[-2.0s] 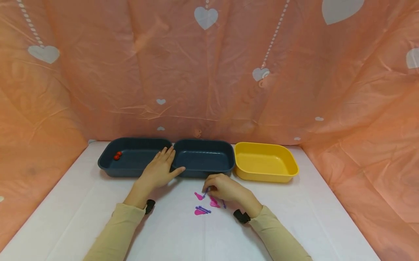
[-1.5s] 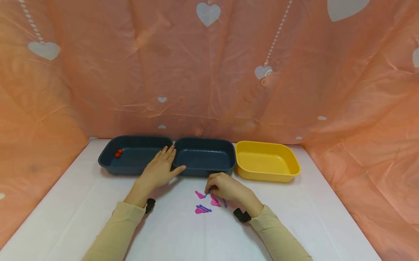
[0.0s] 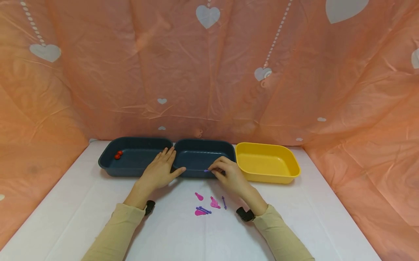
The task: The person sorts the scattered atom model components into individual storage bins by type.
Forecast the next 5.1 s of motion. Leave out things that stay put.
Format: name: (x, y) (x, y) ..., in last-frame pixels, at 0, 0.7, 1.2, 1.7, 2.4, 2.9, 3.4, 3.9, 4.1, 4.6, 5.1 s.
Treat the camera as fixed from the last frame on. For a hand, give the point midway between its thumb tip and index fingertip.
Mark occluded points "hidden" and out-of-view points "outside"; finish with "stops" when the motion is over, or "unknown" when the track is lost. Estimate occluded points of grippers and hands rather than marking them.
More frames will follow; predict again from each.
purple bond stick: (209, 170) (216, 164) hidden hidden hidden hidden hidden hidden hidden hidden hidden
purple bond stick: (224, 203) (224, 203) (224, 203) (224, 203) (224, 203) (224, 203) (224, 203) (222, 203) (223, 203) (218, 198) (213, 186)
right hand: (208, 172) (217, 165) (218, 164) (218, 164) (220, 184) (220, 197) (220, 201) (220, 202) (220, 202) (217, 198) (213, 186)

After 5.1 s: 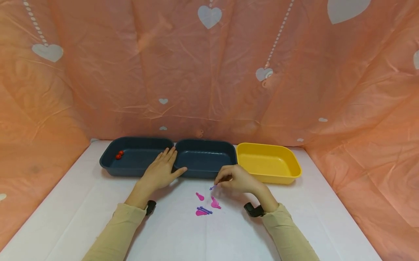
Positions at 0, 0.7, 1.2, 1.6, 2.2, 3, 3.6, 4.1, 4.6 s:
purple bond stick: (214, 186) (212, 159) (208, 157) (210, 164) stops
right hand: (214, 186) (213, 161) (208, 157) (208, 157) (211, 157) (211, 176) (202, 198) (199, 209) (200, 211)

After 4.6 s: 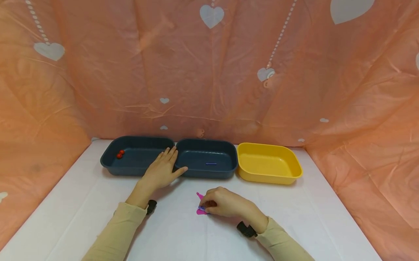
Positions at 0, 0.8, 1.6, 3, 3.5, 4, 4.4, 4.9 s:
purple bond stick: (202, 209) (204, 207) (206, 194) (211, 156) (213, 155) (208, 165) stops
right hand: (200, 211) (202, 210) (202, 198) (208, 158) (208, 155) (209, 155) (209, 155) (209, 162)

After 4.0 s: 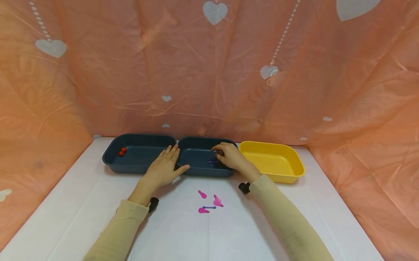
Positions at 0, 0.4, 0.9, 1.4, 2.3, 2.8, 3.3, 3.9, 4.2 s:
purple bond stick: (209, 207) (209, 207) (209, 207) (209, 207) (209, 207) (208, 207) (208, 209) (208, 201) (209, 193)
right hand: (211, 153) (211, 153) (211, 160) (209, 179) (204, 207) (205, 210) (206, 210) (205, 204) (205, 195)

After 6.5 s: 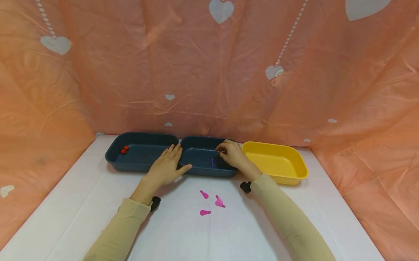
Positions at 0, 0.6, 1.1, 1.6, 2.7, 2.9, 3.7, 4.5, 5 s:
purple bond stick: (220, 152) (217, 162) stops
pink teardrop-shaped piece: (205, 212) (205, 212) (205, 212) (205, 212) (205, 212) (205, 212) (210, 212) (222, 196) (242, 175)
right hand: (215, 152) (218, 151) (230, 148) (262, 147) (299, 166) stops

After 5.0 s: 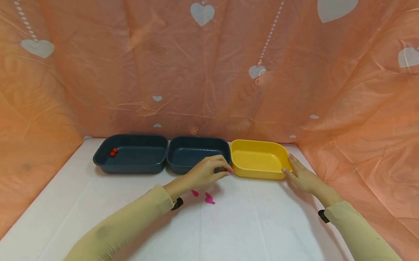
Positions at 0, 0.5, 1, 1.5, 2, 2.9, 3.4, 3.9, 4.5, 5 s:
pink teardrop-shaped piece: (229, 172) (242, 157) (251, 151) (242, 162) stops
left hand: (229, 175) (242, 160) (250, 153) (247, 152) (246, 153) (227, 178) (209, 196) stops

